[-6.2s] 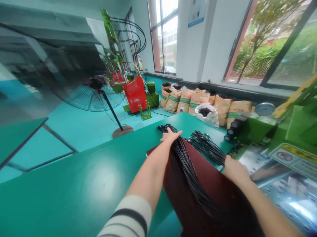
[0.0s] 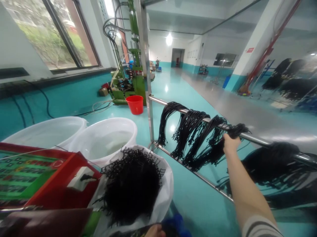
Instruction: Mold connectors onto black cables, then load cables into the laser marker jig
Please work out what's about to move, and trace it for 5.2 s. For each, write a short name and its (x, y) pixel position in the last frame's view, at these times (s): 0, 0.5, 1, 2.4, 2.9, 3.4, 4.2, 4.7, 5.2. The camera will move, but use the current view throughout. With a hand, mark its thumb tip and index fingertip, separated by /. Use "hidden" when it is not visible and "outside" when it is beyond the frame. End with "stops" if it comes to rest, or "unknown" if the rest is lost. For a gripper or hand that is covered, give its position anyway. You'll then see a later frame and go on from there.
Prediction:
large bundle of black cables: hidden (243, 139) (245, 167) hidden hidden hidden hidden hidden hidden
dark metal jig bar: hidden hidden hidden outside outside outside (76, 173) (86, 175) (89, 178)

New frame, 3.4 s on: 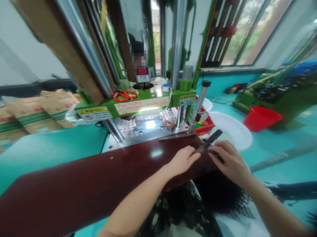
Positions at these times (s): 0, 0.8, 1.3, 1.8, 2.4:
dark metal jig bar: (208, 143) (261, 153) (251, 156) (249, 159) (183, 151)
left hand: (200, 154)/(196, 158) (248, 161)/(238, 164) (242, 165)/(234, 170) (240, 168)/(232, 171) (176, 158)/(177, 153)
right hand: (209, 153)/(206, 151) (248, 184)/(245, 184) (240, 173)/(235, 173) (231, 176)/(228, 179) (214, 161)/(209, 157)

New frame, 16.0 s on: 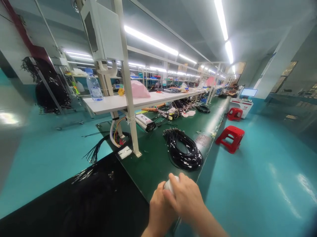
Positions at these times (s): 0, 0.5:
clear cup with white lid: (170, 191) (178, 227)
left hand: (173, 195)/(169, 184) outside/(188, 211)
right hand: (167, 192)/(170, 178) outside/(173, 220)

